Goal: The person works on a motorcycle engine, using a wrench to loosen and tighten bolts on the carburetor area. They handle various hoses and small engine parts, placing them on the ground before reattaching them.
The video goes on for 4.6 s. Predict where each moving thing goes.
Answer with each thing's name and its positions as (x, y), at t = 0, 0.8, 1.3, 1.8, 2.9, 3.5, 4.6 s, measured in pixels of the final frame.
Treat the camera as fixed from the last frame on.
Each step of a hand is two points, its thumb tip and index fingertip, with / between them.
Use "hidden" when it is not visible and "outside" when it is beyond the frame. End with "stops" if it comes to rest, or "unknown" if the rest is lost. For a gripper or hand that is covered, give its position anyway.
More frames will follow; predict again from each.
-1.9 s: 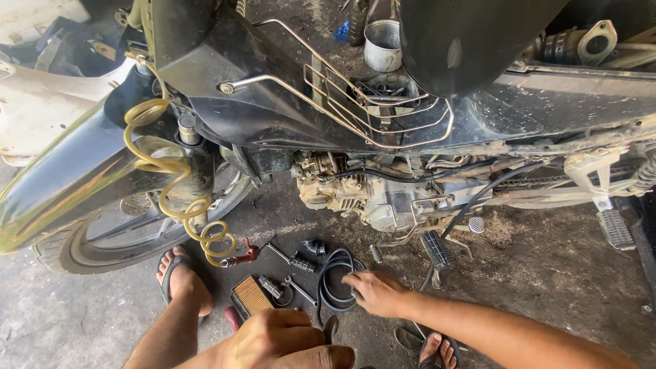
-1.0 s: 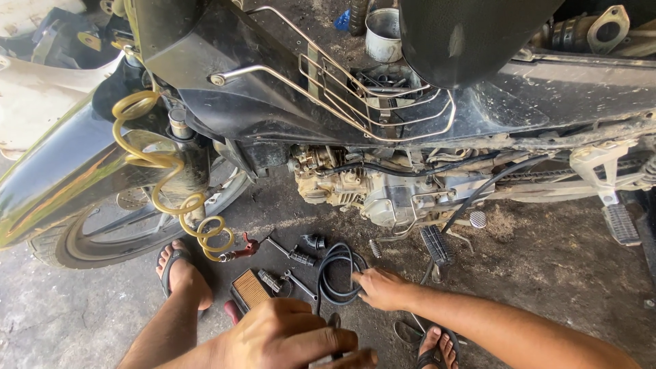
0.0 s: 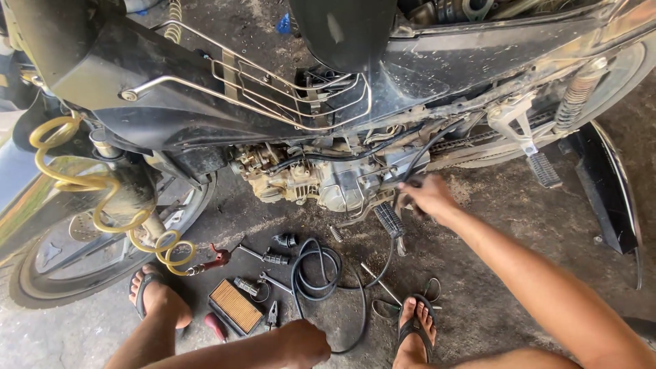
long black rubber hose: (320, 282) (301, 293) (282, 288) (283, 277) (289, 259) (276, 263) (270, 262)
left hand: outside (373, 276)/(372, 248) (304, 221)/(300, 224) (290, 188)/(286, 187) (275, 180)/(275, 177) (282, 196)/(282, 191) (277, 184)/(272, 182)
right hand: (400, 187)/(402, 183) (397, 212)/(393, 223) (354, 175)/(348, 181) (348, 163)/(346, 165) (303, 163)/(300, 164) (293, 164)/(292, 162) (300, 179)/(301, 171)

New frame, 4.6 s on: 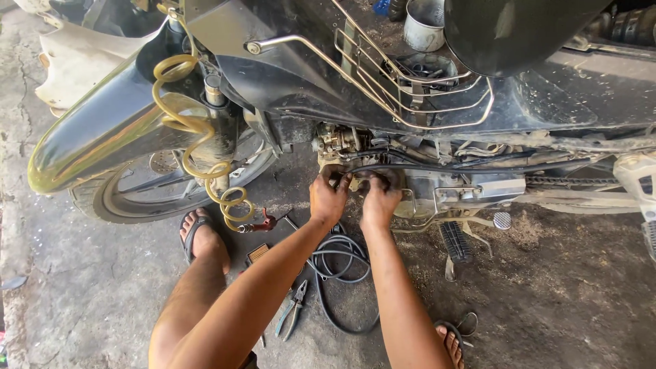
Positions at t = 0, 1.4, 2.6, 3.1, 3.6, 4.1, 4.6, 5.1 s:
long black rubber hose: (338, 258) (344, 265) (351, 262) (355, 260) (361, 258) (351, 256) (347, 255) (344, 254)
left hand: (349, 175)/(343, 171) (359, 182)/(354, 176) (378, 157)/(365, 140) (368, 150)/(364, 139) (341, 149)/(340, 137) (330, 158)/(323, 155) (334, 149)/(317, 153) (334, 149)/(323, 148)
right hand: (371, 175)/(374, 168) (375, 159)/(383, 156) (383, 156)/(378, 150) (381, 171)/(382, 163) (361, 154)/(363, 133) (356, 144)/(361, 134) (352, 147)/(359, 140) (346, 146)/(350, 142)

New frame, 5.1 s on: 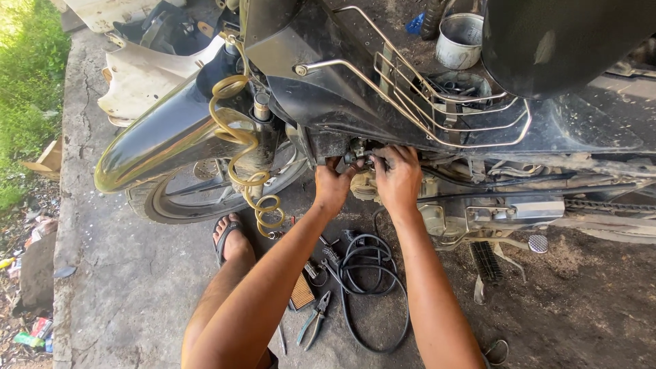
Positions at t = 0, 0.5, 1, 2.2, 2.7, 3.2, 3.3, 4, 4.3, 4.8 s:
long black rubber hose: (365, 264) (363, 265) (363, 261) (387, 274) (397, 284) (381, 274) (380, 273) (376, 268) stops
left hand: (361, 162)/(351, 160) (349, 175)/(339, 161) (348, 200)/(346, 202) (384, 208)/(380, 202) (386, 198)/(379, 195) (379, 182)/(371, 184) (376, 182)/(370, 181) (365, 179)/(364, 174) (364, 178)/(364, 173) (367, 184)/(368, 179)
right hand: (373, 159)/(378, 156) (392, 196)/(392, 188) (376, 276)/(381, 272) (480, 199)/(473, 195) (517, 204)/(510, 202) (407, 177)/(402, 176) (409, 174)/(405, 173) (413, 173)/(409, 170) (408, 177)/(406, 170) (400, 200)/(399, 194)

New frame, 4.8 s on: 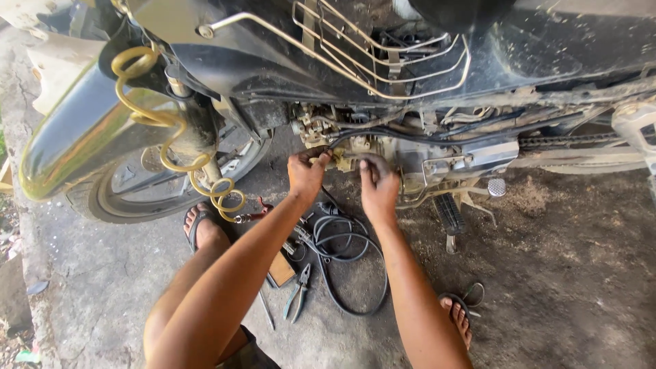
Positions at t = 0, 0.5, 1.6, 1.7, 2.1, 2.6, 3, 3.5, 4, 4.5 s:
long black rubber hose: (339, 238) (337, 251) (325, 255) (321, 256) (315, 257) (318, 258) (320, 254) (321, 249) stops
metal T-handle wrench: (421, 281) (421, 281) (414, 291) (408, 289) (365, 280) stops
metal scissors: (472, 296) (472, 296) (472, 296) (472, 296) (406, 304) (403, 305) (392, 282) (395, 268) (385, 238) (373, 257)
left hand: (325, 157)/(326, 152) (322, 171)/(326, 166) (330, 185)/(333, 178) (330, 186)/(333, 179) (328, 183)/(330, 176) stops
right hand: (359, 167)/(357, 161) (403, 272)/(419, 268) (426, 311)/(431, 291) (417, 307)/(424, 294) (403, 304)/(411, 306) (389, 287)/(393, 303) (389, 257)/(383, 272) (388, 240)/(393, 263) (383, 238)/(390, 250) (390, 249)/(375, 250)

